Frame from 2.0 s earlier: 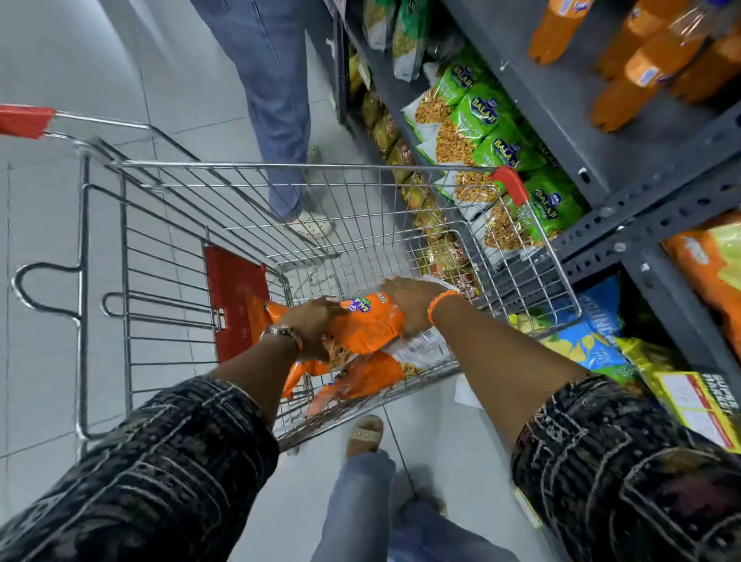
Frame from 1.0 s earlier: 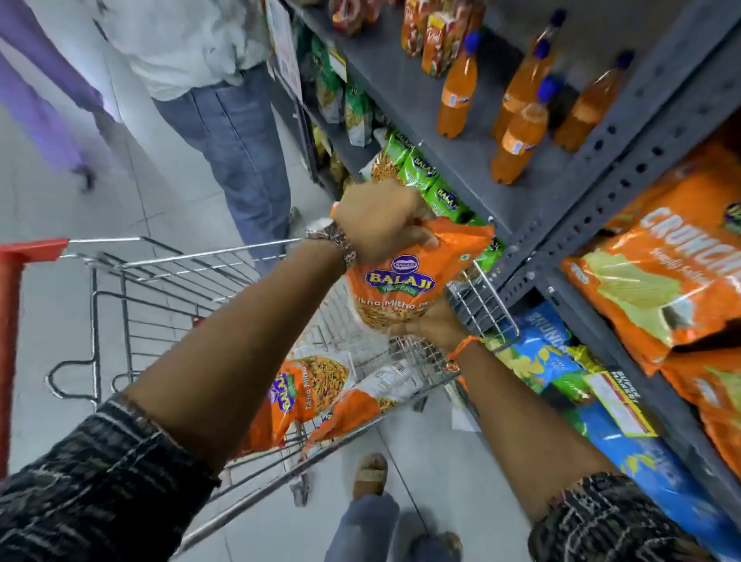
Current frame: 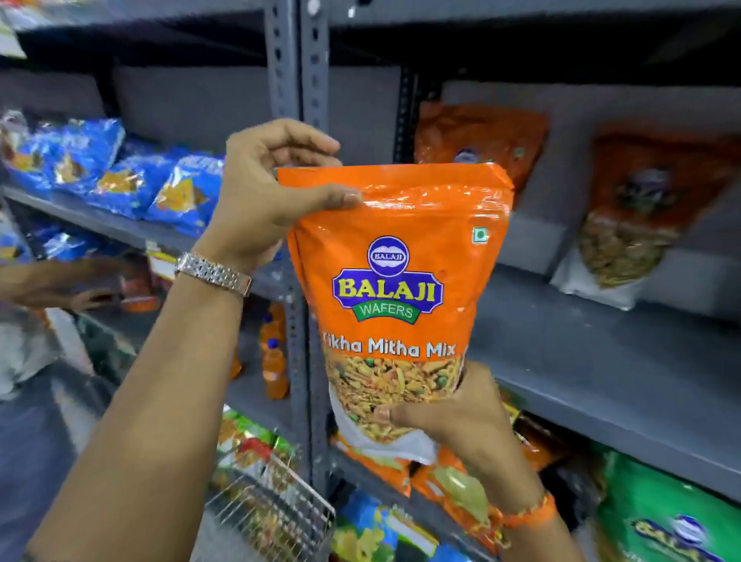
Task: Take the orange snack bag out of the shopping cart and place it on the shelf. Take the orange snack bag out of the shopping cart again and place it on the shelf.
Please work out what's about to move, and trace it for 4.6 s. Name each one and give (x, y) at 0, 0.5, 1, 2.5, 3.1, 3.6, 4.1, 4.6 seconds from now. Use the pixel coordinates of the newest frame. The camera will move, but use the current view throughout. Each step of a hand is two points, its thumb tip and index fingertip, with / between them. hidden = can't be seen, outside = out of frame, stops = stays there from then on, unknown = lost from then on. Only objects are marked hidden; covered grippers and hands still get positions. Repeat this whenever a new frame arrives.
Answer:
orange Balaji snack bag: (391, 307) (631, 215) (655, 216) (725, 213) stops
left hand: (361, 208)/(336, 160) (561, 208)/(550, 186) (602, 208)/(586, 205) (440, 250)/(429, 211) (105, 509)/(86, 485) outside outside outside
right hand: (384, 418)/(398, 374) (545, 341)/(559, 300) (596, 297)/(606, 275) (464, 267)/(544, 219) (202, 490)/(207, 416) outside outside outside

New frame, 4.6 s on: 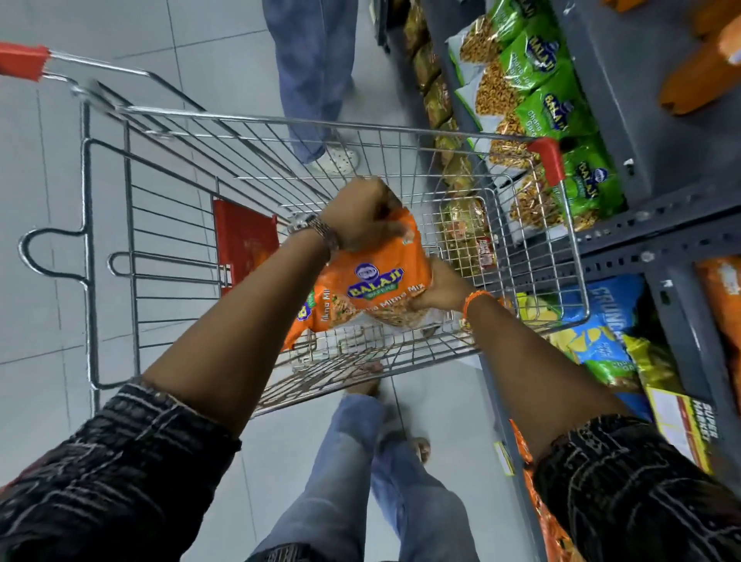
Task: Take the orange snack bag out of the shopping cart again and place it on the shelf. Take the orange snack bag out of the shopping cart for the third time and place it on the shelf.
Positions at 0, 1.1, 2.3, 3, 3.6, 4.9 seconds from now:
orange Balaji snack bag: (310, 313) hidden hidden hidden hidden (321, 295)
right hand: (408, 316)/(403, 282) outside unknown

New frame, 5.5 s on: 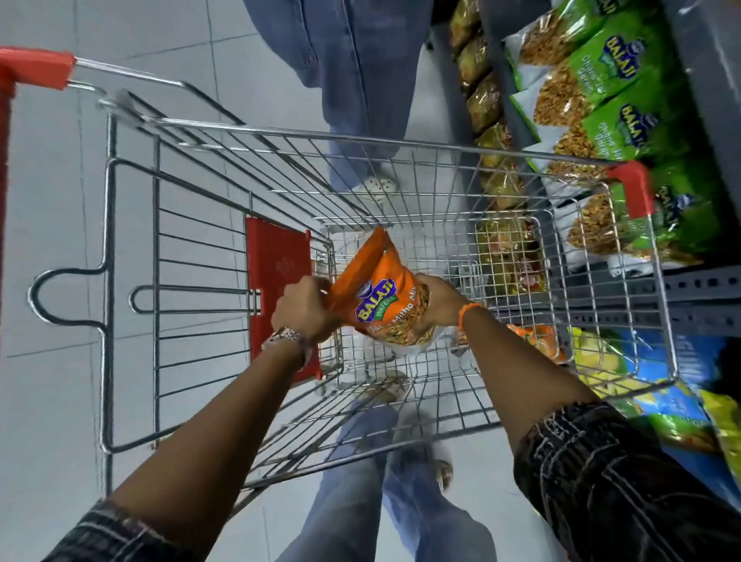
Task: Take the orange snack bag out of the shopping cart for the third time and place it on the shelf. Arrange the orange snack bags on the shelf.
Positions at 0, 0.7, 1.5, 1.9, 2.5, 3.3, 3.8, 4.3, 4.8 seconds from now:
orange Balaji snack bag: (380, 295) (597, 262) hidden hidden hidden hidden hidden hidden hidden
left hand: (348, 313)/(335, 294) (552, 168)/(522, 248) unknown
right hand: (415, 344)/(409, 293) (553, 373)/(580, 300) unknown

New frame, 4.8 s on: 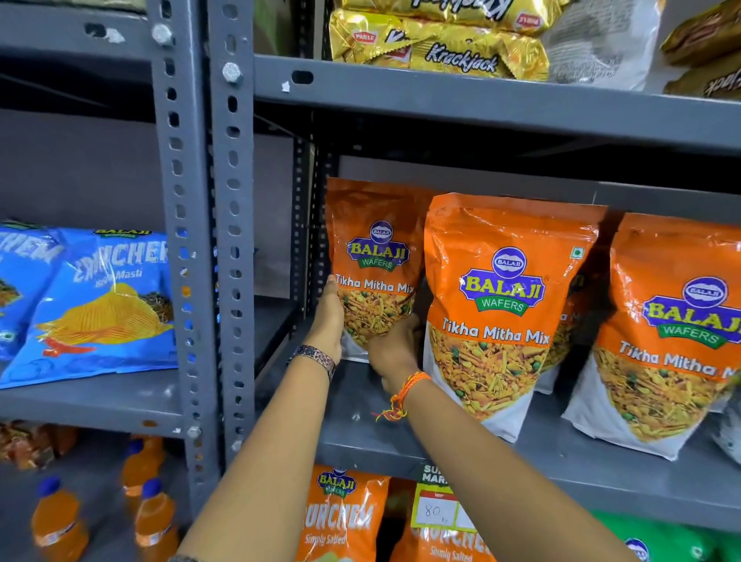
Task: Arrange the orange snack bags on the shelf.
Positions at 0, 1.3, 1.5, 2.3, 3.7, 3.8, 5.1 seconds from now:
orange Balaji snack bag: (573, 313) (573, 313) (573, 313) (573, 313) (573, 313) (573, 313) (536, 285)
orange Balaji snack bag: (500, 315) (500, 315) (500, 312) (365, 303) (364, 299) (354, 303) (354, 303)
left hand: (331, 274)/(359, 286) (375, 305)/(387, 297) (452, 335)/(433, 309) (340, 314)/(312, 302) (421, 370)/(353, 303) (468, 369)/(407, 297) (528, 346)/(517, 314)
right hand: (374, 338)/(411, 318) (462, 395)/(486, 350) (479, 395)/(536, 351) (391, 377)/(417, 341) (451, 383)/(476, 349) (489, 384)/(514, 351) (507, 353)/(575, 343)

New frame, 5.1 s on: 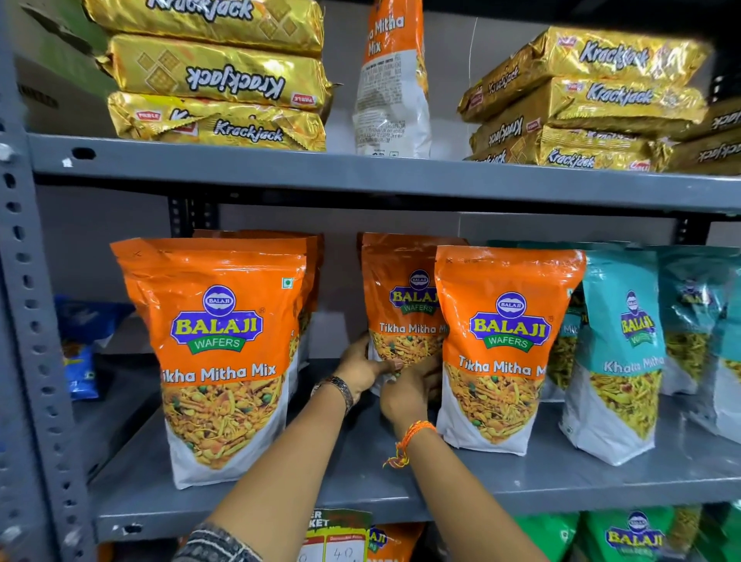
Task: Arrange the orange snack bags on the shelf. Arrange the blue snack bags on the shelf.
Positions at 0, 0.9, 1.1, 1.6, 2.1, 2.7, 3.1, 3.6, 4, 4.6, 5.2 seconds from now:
orange Balaji snack bag: (405, 311) (493, 322) stops
orange Balaji snack bag: (500, 348) (504, 344) (502, 346) (435, 352) (434, 351) (429, 348) (421, 347) stops
left hand: (403, 368)/(393, 340) (488, 402)/(454, 358) (491, 414)/(454, 361) (425, 428)/(397, 374) (425, 426)/(397, 374) (419, 445)/(396, 373) (489, 433)/(466, 400) (666, 441)/(602, 386) (630, 439)/(575, 366) (627, 441)/(566, 363) outside/(717, 370)
right hand: (385, 378)/(444, 359) (520, 391)/(538, 366) (513, 396)/(529, 372) (458, 413)/(480, 391) (457, 413)/(479, 391) (453, 422)/(477, 392) (585, 425)/(607, 410) (638, 413)/(646, 366) (633, 432)/(657, 383) (626, 424)/(659, 383) outside

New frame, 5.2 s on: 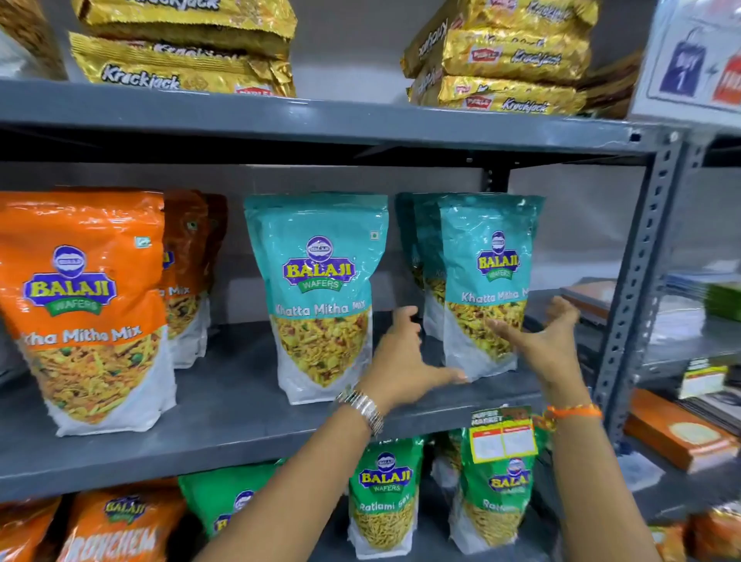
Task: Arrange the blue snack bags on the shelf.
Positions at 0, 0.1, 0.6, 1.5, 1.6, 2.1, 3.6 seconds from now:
teal-blue Balaji snack bag: (486, 286) (488, 286) (503, 286) (498, 284) (499, 284) (504, 284) (454, 292)
left hand: (468, 379)/(421, 312) (486, 369)/(441, 313) (487, 362)/(454, 303) (481, 355)/(452, 310) (482, 357)/(453, 309) (479, 357)/(453, 307) (150, 408)/(23, 328)
right hand: (491, 323)/(548, 300) (485, 331)/(532, 304) (491, 355)/(519, 317) (488, 350)/(507, 315) (489, 350)/(505, 316) (486, 355)/(508, 318) (347, 349)/(432, 305)

